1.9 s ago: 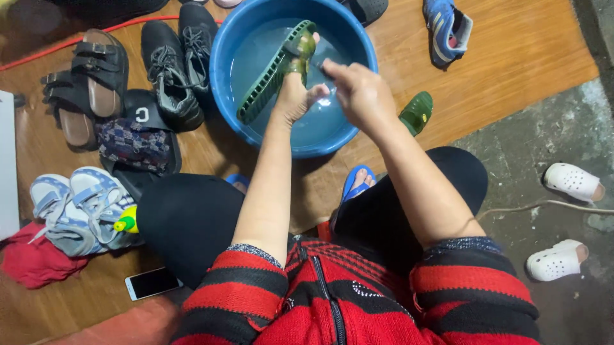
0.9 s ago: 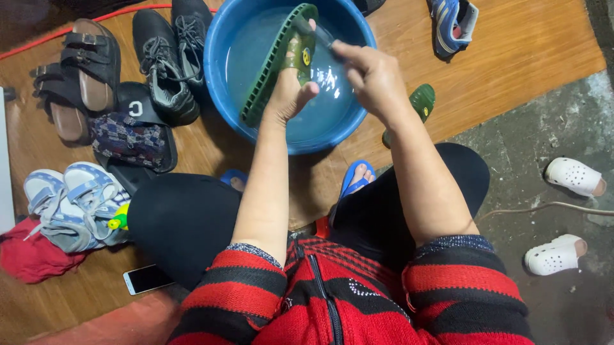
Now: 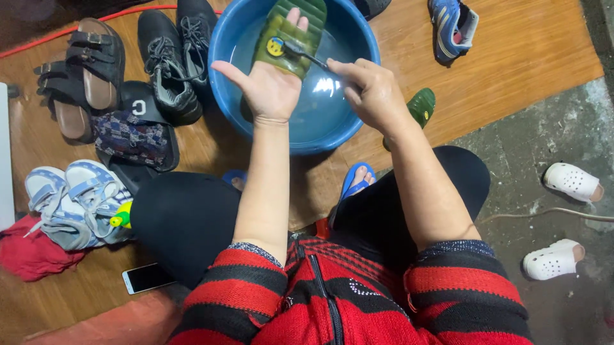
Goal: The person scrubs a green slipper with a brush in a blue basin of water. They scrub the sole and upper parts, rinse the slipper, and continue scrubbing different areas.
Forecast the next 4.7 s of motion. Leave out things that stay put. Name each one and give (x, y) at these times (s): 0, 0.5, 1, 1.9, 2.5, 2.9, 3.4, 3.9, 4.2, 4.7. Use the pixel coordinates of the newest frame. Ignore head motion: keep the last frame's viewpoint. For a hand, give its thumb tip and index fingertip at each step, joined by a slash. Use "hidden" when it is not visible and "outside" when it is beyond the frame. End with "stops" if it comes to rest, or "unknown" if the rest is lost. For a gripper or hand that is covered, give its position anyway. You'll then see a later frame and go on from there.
green slipper with smiley badge: (286, 50) (295, 59) (284, 54) (285, 55) (296, 61) (303, 64) (309, 69) (291, 65) (267, 86) (249, 110)
dark long-handled scrub brush: (316, 61) (323, 53) (333, 61) (323, 69) (317, 74) (322, 76) (329, 56) (318, 63) (334, 67) (299, 93)
left hand: (214, 63)/(283, 12) (235, 52)/(302, 20) (214, 55)/(284, 18) (216, 58)/(278, 17) (228, 55)/(296, 22) (238, 58)/(301, 26) (243, 53)/(314, 29) (234, 48)/(295, 24) (234, 55)/(273, 45) (235, 59)/(263, 80)
right hand: (352, 83)/(329, 65) (355, 71)/(336, 58) (366, 77)/(348, 65) (353, 82)/(338, 73) (349, 86)/(331, 76) (347, 89)/(332, 79) (351, 74)/(337, 58) (344, 87)/(326, 65) (355, 79)/(338, 65) (312, 99)/(304, 94)

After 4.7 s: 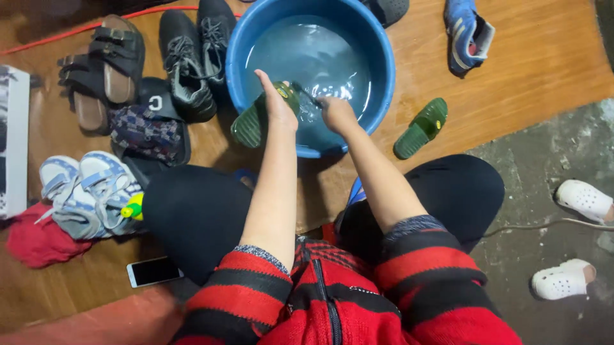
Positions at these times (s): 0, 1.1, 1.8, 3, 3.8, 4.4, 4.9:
green slipper with smiley badge: (264, 113) (289, 91) (284, 106) (296, 108) (287, 69) (294, 72) (294, 69)
dark long-handled scrub brush: (313, 99) (333, 88) (341, 80) (348, 86) (307, 69) (328, 57) (332, 61)
left hand: (255, 63)/(279, 85) (299, 78)/(328, 57) (324, 107)/(321, 70) (295, 95)/(322, 68) (250, 31)/(309, 19) (255, 29)/(322, 22) (237, 37)/(305, 19)
right hand: (325, 106)/(317, 100) (357, 107)/(343, 88) (362, 99)/(345, 87) (374, 97)/(353, 80) (331, 97)/(320, 73) (346, 81)/(337, 59) (346, 86)/(335, 63)

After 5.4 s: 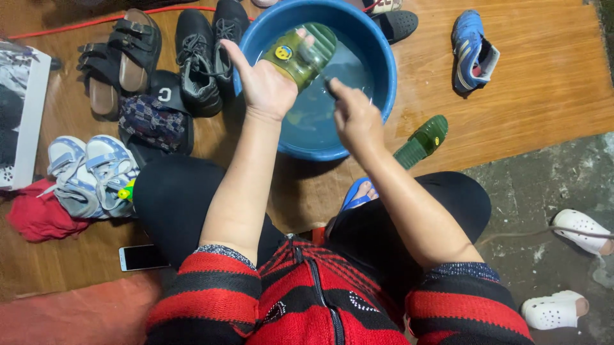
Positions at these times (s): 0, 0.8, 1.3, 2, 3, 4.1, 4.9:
green slipper with smiley badge: (291, 63) (286, 60) (285, 61) (299, 73) (297, 71) (301, 80) (288, 88)
dark long-handled scrub brush: (324, 78) (314, 96) (306, 103) (309, 112) (308, 116) (314, 111) (323, 112)
left hand: (224, 40)/(299, 27) (214, 49)/(282, 30) (213, 54)/(279, 32) (235, 64)/(292, 45) (238, 64)/(291, 47) (245, 65)/(300, 53) (270, 58)/(318, 55)
right hand: (342, 107)/(333, 83) (322, 120)/(320, 99) (313, 134)/(309, 119) (307, 117)/(308, 114) (299, 133)/(302, 132) (311, 123)/(314, 122) (320, 123)/(320, 118)

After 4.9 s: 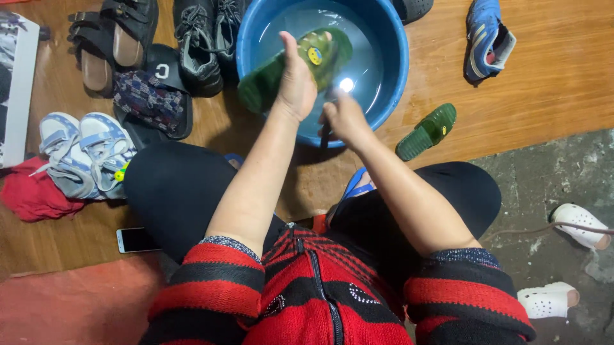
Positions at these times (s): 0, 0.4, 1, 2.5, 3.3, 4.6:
green slipper with smiley badge: (296, 69) (295, 69) (293, 65) (294, 55) (295, 56) (307, 71)
dark long-handled scrub brush: (331, 96) (331, 94) (323, 86) (319, 71) (346, 54) (305, 73)
left hand: (279, 35)/(330, 33) (276, 35)/(331, 31) (299, 38)/(331, 39) (352, 83)/(338, 53) (325, 72)/(331, 31) (309, 52)/(306, 62)
right hand: (327, 108)/(327, 102) (330, 105)/(328, 104) (326, 114)/(328, 98) (338, 98)/(344, 92) (346, 77)/(357, 85) (323, 144)/(321, 93)

